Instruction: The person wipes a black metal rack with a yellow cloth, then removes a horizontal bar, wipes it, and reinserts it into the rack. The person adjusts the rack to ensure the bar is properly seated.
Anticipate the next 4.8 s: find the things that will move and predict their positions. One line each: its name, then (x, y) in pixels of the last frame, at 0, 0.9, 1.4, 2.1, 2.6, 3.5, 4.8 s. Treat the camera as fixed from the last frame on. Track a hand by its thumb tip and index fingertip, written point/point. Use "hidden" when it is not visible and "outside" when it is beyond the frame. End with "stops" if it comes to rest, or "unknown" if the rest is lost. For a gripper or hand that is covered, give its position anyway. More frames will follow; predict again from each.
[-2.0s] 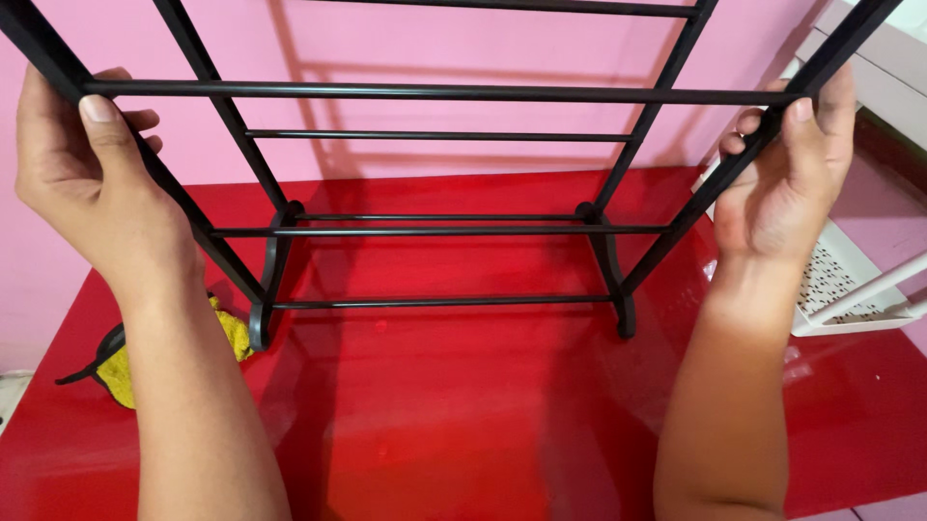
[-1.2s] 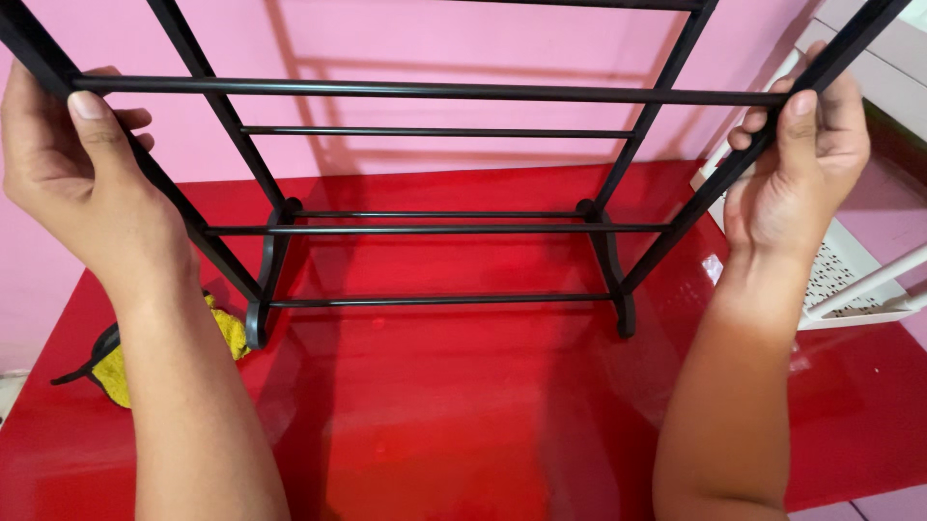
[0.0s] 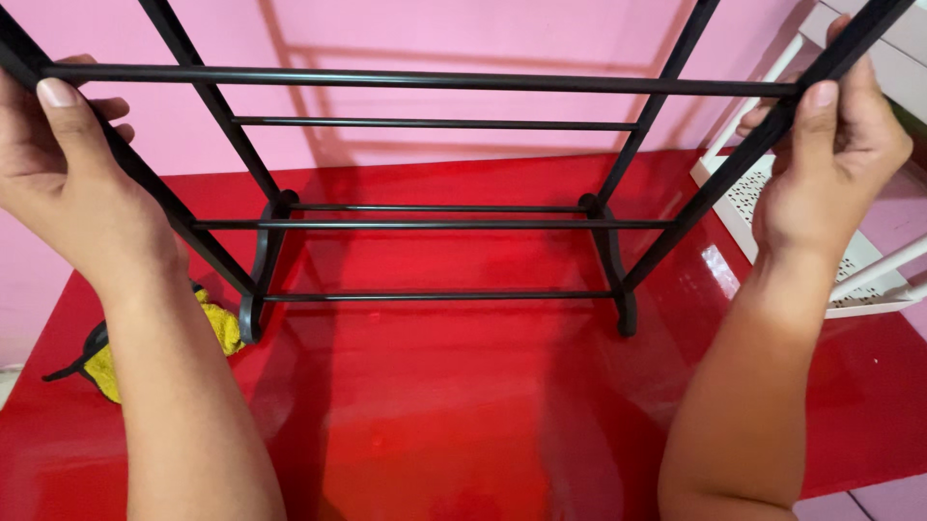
black metal rack: (437, 122) (457, 128) (444, 131) (448, 131) (448, 131) (450, 131) (441, 130)
left hand: (64, 105)/(67, 65) (388, 148)/(406, 86) (385, 151)/(405, 86) (386, 157)/(400, 83) (379, 155)/(393, 86) (388, 153)/(399, 116) (391, 160)/(400, 125)
right hand: (810, 88)/(830, 41) (851, 107)/(835, 84) (827, 115)/(839, 82) (769, 108)/(833, 57) (770, 99)/(804, 61) (781, 103)/(802, 66) (842, 115)/(792, 58)

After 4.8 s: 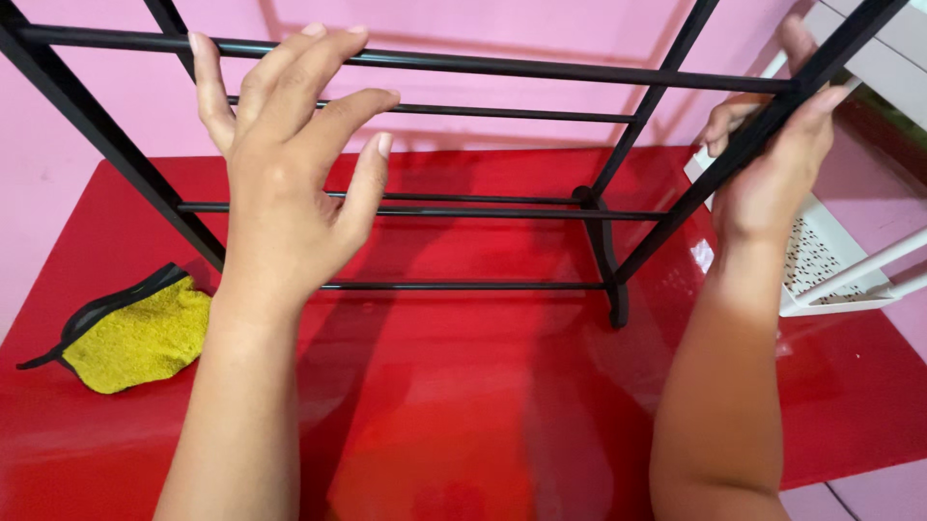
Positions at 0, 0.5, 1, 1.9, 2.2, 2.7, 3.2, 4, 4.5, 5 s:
black metal rack: (435, 110) (421, 112) (431, 102) (422, 98) (422, 98) (422, 98) (415, 124) (424, 119) (427, 113) (432, 101)
yellow cloth with black trim: (138, 334) (138, 334) (138, 334) (138, 334) (138, 334) (138, 334) (138, 334) (138, 334) (138, 334) (78, 353)
left hand: (382, 143)/(391, 107) (56, 89)/(22, 41) (64, 88)/(88, 89) outside outside outside outside (360, 221)/(336, 146) (361, 227)/(337, 216) (161, 293)/(115, 257)
right hand: (831, 103)/(783, 46) (807, 97)/(758, 79) (791, 93)/(750, 76) (770, 60)/(746, 25) (821, 4)/outside (882, 24)/outside (825, 38)/outside (561, 174)/(601, 109) (509, 205)/(528, 210) (525, 197)/(536, 190)

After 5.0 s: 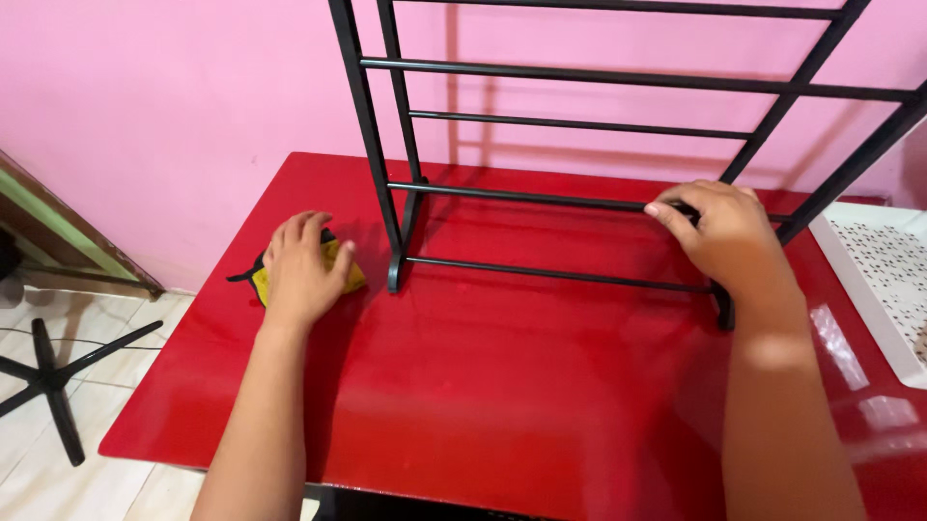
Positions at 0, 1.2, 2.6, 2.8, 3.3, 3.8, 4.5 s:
black metal rack: (582, 122) (569, 144) (597, 156) (596, 152) (594, 149) (555, 148) (556, 156)
yellow cloth with black trim: (307, 271) (520, 275) (591, 228) (538, 177) (523, 159) (713, 137) (780, 172)
left hand: (349, 250)/(329, 218) (516, 230)/(502, 227) (457, 228)/(460, 200) (455, 231)/(464, 199) (448, 229)/(459, 199) (382, 198)/(391, 168) (381, 198)/(393, 168)
right hand: (652, 208)/(663, 204) (532, 293)/(504, 207) (600, 240)/(604, 193) (562, 185)/(563, 129) (566, 166)/(556, 109) (744, 162)/(758, 101) (790, 205)/(835, 136)

